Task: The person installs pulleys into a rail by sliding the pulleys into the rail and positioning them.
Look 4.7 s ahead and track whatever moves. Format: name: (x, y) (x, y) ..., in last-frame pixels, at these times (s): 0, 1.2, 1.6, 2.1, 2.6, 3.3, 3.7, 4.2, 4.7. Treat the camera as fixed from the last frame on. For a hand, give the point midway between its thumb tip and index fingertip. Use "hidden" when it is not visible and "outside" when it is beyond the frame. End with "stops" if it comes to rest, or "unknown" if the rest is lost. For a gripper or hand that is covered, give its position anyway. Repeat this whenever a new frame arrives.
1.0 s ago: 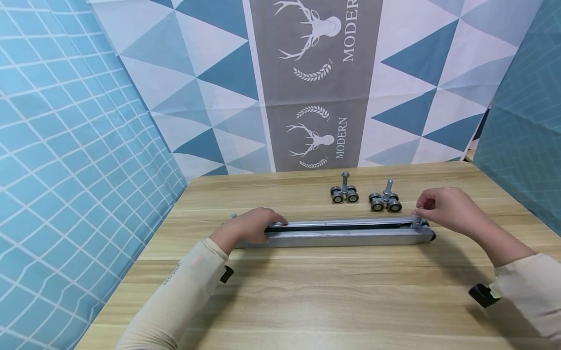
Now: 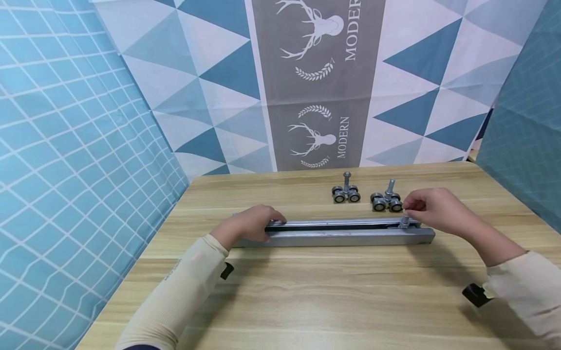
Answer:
metal four-wheel pulley with bolt: (404, 223) (391, 223) (387, 223) (380, 223) (373, 223) (365, 224) (358, 223) (351, 224) (345, 224)
right hand: (403, 215) (389, 214) (384, 214) (377, 214) (369, 214) (361, 215) (354, 214) (345, 215) (339, 215)

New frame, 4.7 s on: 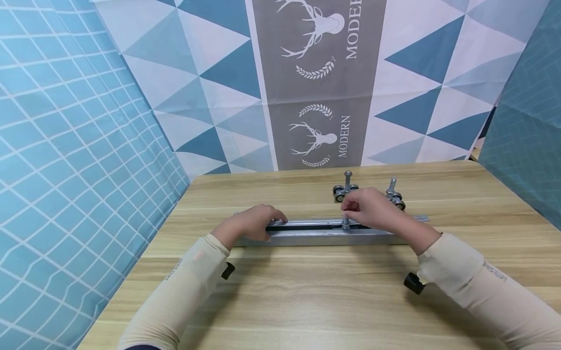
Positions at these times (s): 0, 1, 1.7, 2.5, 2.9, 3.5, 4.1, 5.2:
metal four-wheel pulley with bolt: (346, 224) (342, 224) (337, 224) (334, 225) (332, 224) (324, 225) (319, 225) (314, 225)
left hand: (273, 231) (268, 224) (248, 232) (225, 236) (221, 234) (224, 229) (230, 231) (232, 235)
right hand: (340, 214) (335, 214) (330, 215) (326, 216) (324, 215) (317, 216) (311, 216) (306, 216)

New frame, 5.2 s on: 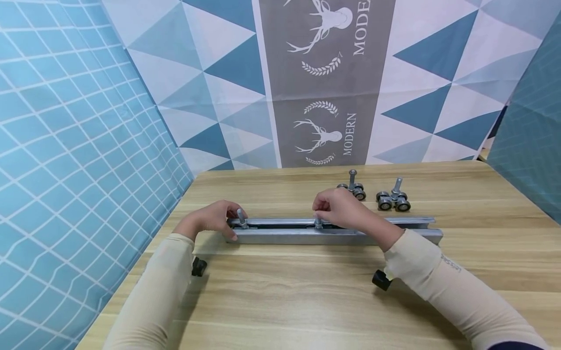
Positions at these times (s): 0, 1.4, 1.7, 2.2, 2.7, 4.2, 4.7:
metal four-wheel pulley with bolt: (318, 224) (307, 223) (304, 223) (300, 224) (296, 224) stops
right hand: (310, 215) (297, 215) (295, 215) (290, 216) (287, 215) (292, 212) (327, 198)

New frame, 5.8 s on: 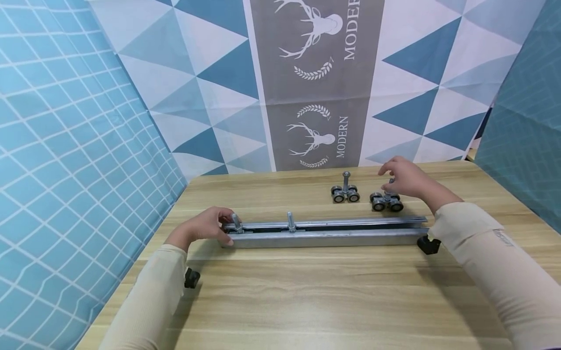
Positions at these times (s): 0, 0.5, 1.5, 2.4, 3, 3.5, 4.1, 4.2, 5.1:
metal four-wheel pulley with bolt: (387, 199) (387, 199) (398, 194) (428, 196) (448, 211) (448, 221) (448, 226) (447, 226) (435, 226)
right hand: (378, 182) (386, 185) (398, 179) (434, 178) (455, 192) (454, 205) (451, 210) (449, 210) (434, 211)

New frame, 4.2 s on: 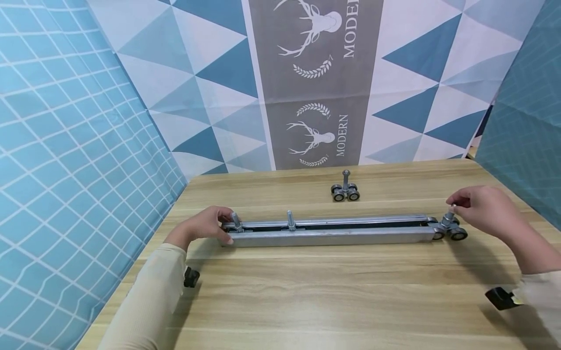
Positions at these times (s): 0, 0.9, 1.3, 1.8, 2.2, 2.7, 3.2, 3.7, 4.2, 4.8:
metal four-wheel pulley with bolt: (447, 226) (435, 225) (429, 223) (425, 222) (418, 221) (408, 221) (398, 221) (387, 221) (378, 221) (368, 222)
right hand: (449, 209) (434, 210) (428, 210) (424, 210) (417, 211) (407, 212) (395, 213) (384, 213) (374, 214) (364, 214)

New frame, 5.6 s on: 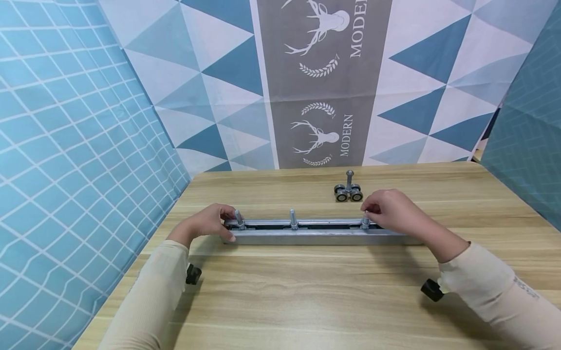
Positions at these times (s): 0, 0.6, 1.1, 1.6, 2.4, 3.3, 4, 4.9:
metal four-wheel pulley with bolt: (366, 223) (361, 224) (358, 224) (355, 224) stops
right hand: (361, 215) (357, 215) (354, 215) (351, 215) (349, 216) (346, 216) (348, 213) (363, 199)

